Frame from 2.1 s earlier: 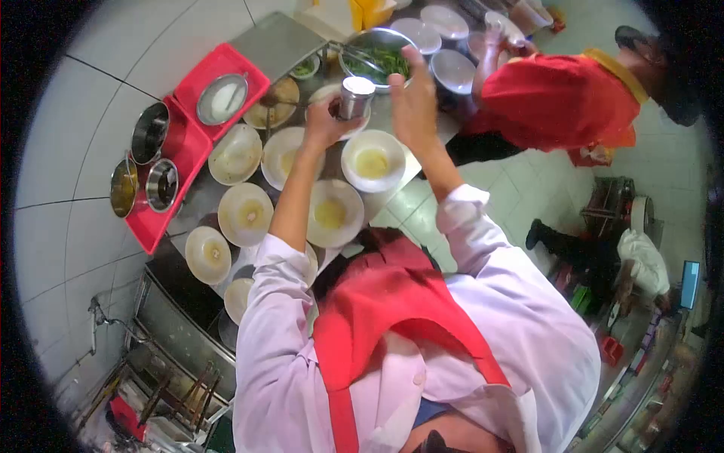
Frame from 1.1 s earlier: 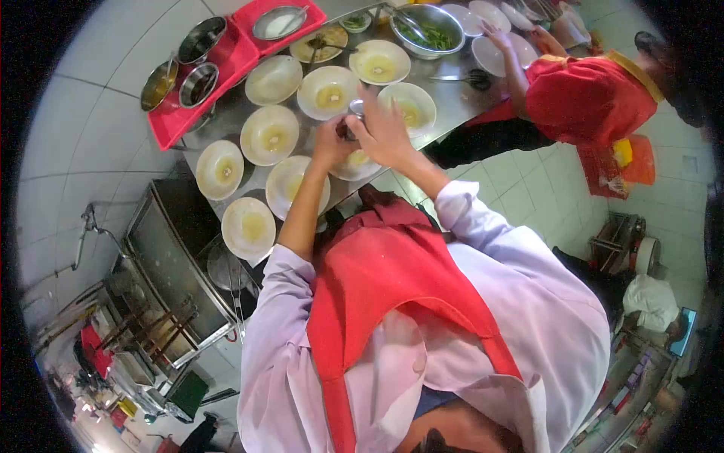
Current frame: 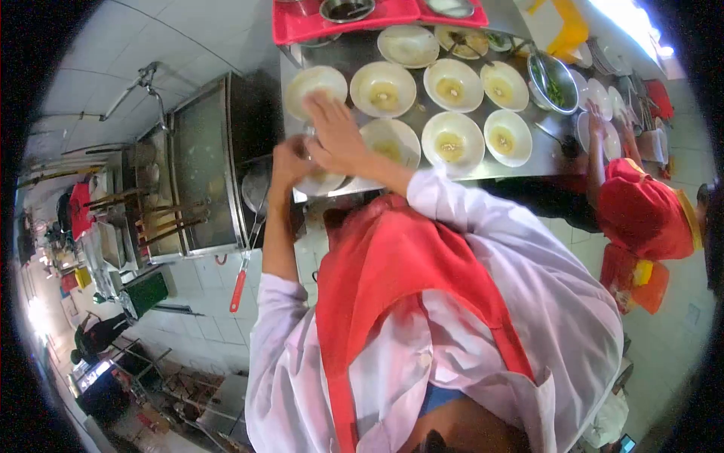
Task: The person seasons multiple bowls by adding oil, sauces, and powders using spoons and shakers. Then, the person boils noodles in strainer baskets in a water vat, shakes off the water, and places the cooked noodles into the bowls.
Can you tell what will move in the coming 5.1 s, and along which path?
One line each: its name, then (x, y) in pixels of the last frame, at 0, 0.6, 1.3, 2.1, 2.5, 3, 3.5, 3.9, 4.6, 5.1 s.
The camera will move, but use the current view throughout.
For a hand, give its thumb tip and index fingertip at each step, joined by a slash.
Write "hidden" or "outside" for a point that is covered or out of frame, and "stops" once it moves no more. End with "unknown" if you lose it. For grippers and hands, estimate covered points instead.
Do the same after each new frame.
metal seasoning shaker: (308, 145) outside outside outside stops
large steel pot of dark sauce: outside outside outside outside (322, 21) (304, 94) (277, 120) (269, 123) (342, 91) (335, 94)
small metal sauce ladle: hidden hidden outside (347, 4) (324, 30) (319, 89) (312, 79) (321, 89) (374, 76) (402, 83)
left hand: (322, 152)/(311, 138) (297, 7)/(302, 14) outside/(289, 1) outside (295, 39)/(302, 42) (284, 110)/(286, 116) (262, 137)/(264, 138) (254, 141)/(257, 142) (320, 101)/(318, 100) (313, 103)/(311, 104)
right hand: (310, 134)/(313, 95) outside outside outside (348, 9)/(368, 6) (346, 73)/(353, 76) (338, 64)/(345, 72) (346, 90)/(343, 88) (386, 67)/(391, 73) (421, 84)/(423, 86)

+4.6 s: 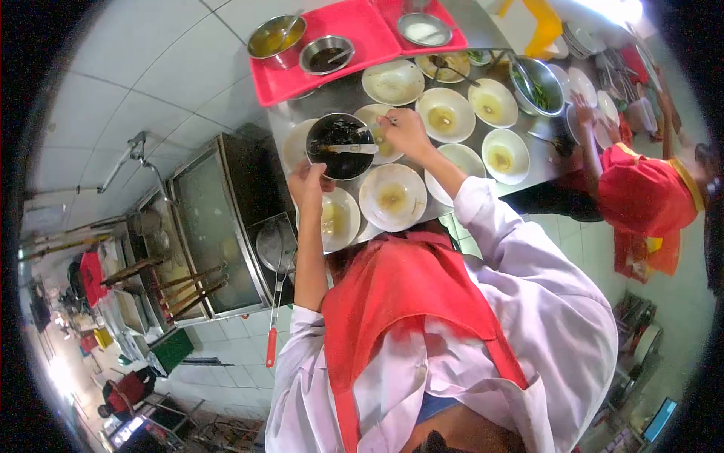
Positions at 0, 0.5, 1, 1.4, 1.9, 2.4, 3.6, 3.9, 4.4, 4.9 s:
large steel pot of dark sauce: (339, 146) (333, 150) (372, 137) (419, 124) (411, 121) (445, 114) (480, 108) (464, 108) (453, 116) (472, 135)
small metal sauce ladle: (369, 128) (397, 128) (412, 123) (449, 117) (470, 117) (482, 111) (502, 114) (515, 106) (505, 113) (495, 136)
left hand: (321, 162)/(318, 159) (314, 165)/(311, 164) (352, 147)/(350, 146) (400, 128)/(393, 125) (394, 124)/(391, 125) (428, 114)/(424, 116) (468, 106)/(462, 109) (453, 106)/(448, 110) (437, 117)/(433, 120) (458, 134)/(453, 137)
right hand: (379, 115)/(384, 119) (415, 125)/(417, 125) (433, 117)/(435, 118) (470, 114)/(468, 117) (485, 127)/(483, 126) (496, 112)/(497, 115) (522, 118)/(518, 120) (528, 110)/(526, 111) (523, 123)/(525, 124) (494, 150)/(499, 142)

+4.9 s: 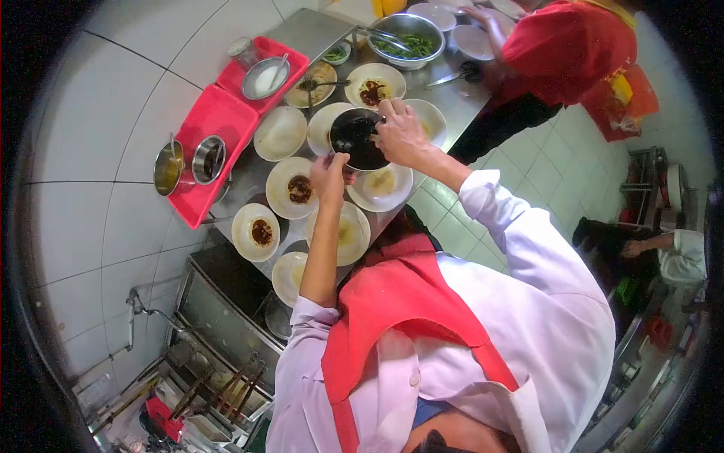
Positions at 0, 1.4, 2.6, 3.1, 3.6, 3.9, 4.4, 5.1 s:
large steel pot of dark sauce: (361, 139) (363, 151) (322, 166) (319, 192) (277, 216) (264, 228) (269, 250) (236, 291)
small metal sauce ladle: (373, 129) (396, 137) (390, 185) (346, 196) (333, 222) (341, 229) (280, 246) (297, 276)
left hand: (344, 151)/(344, 154) (344, 164)/(342, 163) (307, 184)/(308, 185) (304, 212)/(304, 210) (269, 238)/(270, 239) (259, 252)/(259, 250) (264, 274)/(262, 271) (240, 313)/(243, 312)
right hand: (386, 140)/(386, 129) (425, 134)/(429, 132) (409, 188)/(411, 177) (361, 185)/(367, 183) (349, 210)/(356, 207) (359, 226)/(360, 221) (291, 239)/(294, 232) (308, 269)/(307, 263)

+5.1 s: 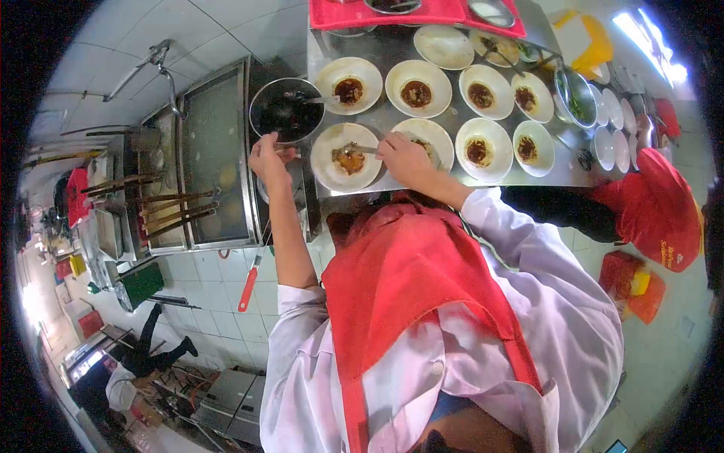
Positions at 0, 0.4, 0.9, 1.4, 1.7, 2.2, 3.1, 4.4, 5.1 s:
large steel pot of dark sauce: (286, 110) (341, 71) outside outside outside stops
small metal sauce ladle: (361, 149) (382, 75) (456, 2) outside outside outside hidden hidden hidden
small thin metal spoon: hidden (402, 4) (402, 4) (402, 4) (402, 4) (402, 4) (419, 141) (548, 157) (406, 2)
left hand: (272, 131)/(273, 133) (316, 87)/(320, 93) outside/(426, 3) outside (239, 86)/(250, 80) (227, 204)/(235, 194) (223, 203)/(233, 192) (251, 133)/(264, 127) (235, 185)/(244, 175)
right hand: (381, 152)/(385, 147) (411, 84)/(422, 82) outside/(486, 0) outside outside outside (420, 135)/(419, 133) (554, 157)/(554, 155) outside

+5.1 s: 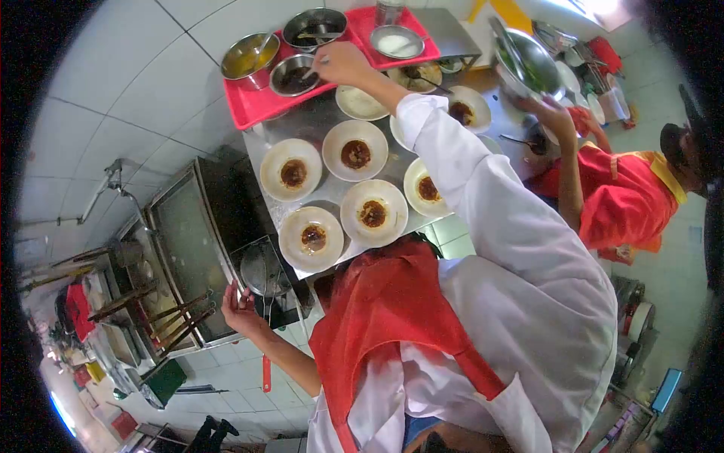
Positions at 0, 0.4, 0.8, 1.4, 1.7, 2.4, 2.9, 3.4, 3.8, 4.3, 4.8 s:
small thin metal spoon: (312, 71) (504, 145) (374, 60) (354, 133) (296, 150) (290, 259) (292, 315) hidden hidden hidden hidden
wooden-handled noodle strainer: hidden hidden hidden hidden hidden (202, 315) (196, 314) (178, 347) (172, 345) (164, 325) (164, 313)
wooden-handled noodle strainer: hidden hidden hidden hidden hidden (224, 324) (214, 329) (195, 360) (193, 348) (191, 333) (194, 321)
bunch of wooden-handled noodle strainers: hidden hidden hidden hidden hidden hidden (198, 341) (171, 365) (156, 366) (156, 355) (158, 347)
left hand: (224, 295)/(228, 283) (217, 268)/(224, 255) (211, 275)/(214, 260) (212, 324)/(214, 311) (189, 342)/(186, 330) (196, 387)/(184, 382) (152, 308)/(152, 303) (147, 347)/(144, 344) (169, 387)/(165, 383) (164, 383)/(170, 372) (173, 336)/(186, 340)
right hand: (317, 66)/(318, 64) (497, 135)/(501, 134) (387, 58)/(390, 52) (359, 125)/(361, 122) (297, 145)/(300, 141) (270, 255)/(260, 247) (284, 318)/(278, 310) (268, 351)/(264, 339) (171, 354)/(170, 351) (175, 367)/(176, 365) (179, 370)/(180, 367)

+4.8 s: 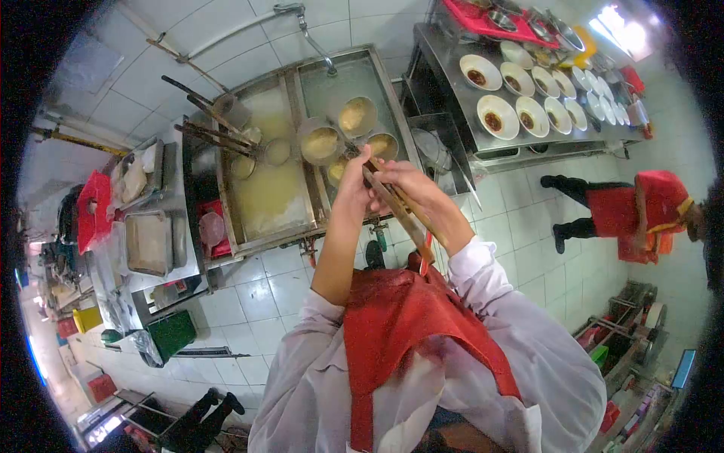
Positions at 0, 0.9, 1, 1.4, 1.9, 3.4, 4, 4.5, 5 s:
wooden-handled noodle strainer: (356, 117) (368, 101) (371, 86) (372, 85) (383, 96) (448, 124) (437, 124) stops
wooden-handled noodle strainer: (381, 147) (392, 154) (388, 155) (390, 161) (395, 163) (407, 162) (409, 147) (418, 143) (540, 95)
bunch of wooden-handled noodle strainers: (327, 152) (340, 151) (337, 147) (339, 150) (350, 144) (371, 159) (355, 161) (354, 158) (392, 154)
left hand: (366, 142)/(379, 154) (384, 152)/(385, 156) (387, 161)/(385, 167) (388, 169)/(384, 173) (393, 170)/(390, 175) (402, 171)/(395, 174) (414, 167)/(420, 169) (386, 166)/(381, 172) (399, 161)/(387, 170)
right hand: (377, 174)/(371, 176) (403, 124)/(409, 138) (407, 137)/(413, 149) (417, 137)/(421, 145) (435, 127)/(433, 135) (487, 181)/(487, 176) (424, 182)/(417, 187) (450, 147)/(448, 158) (560, 148)/(557, 155)

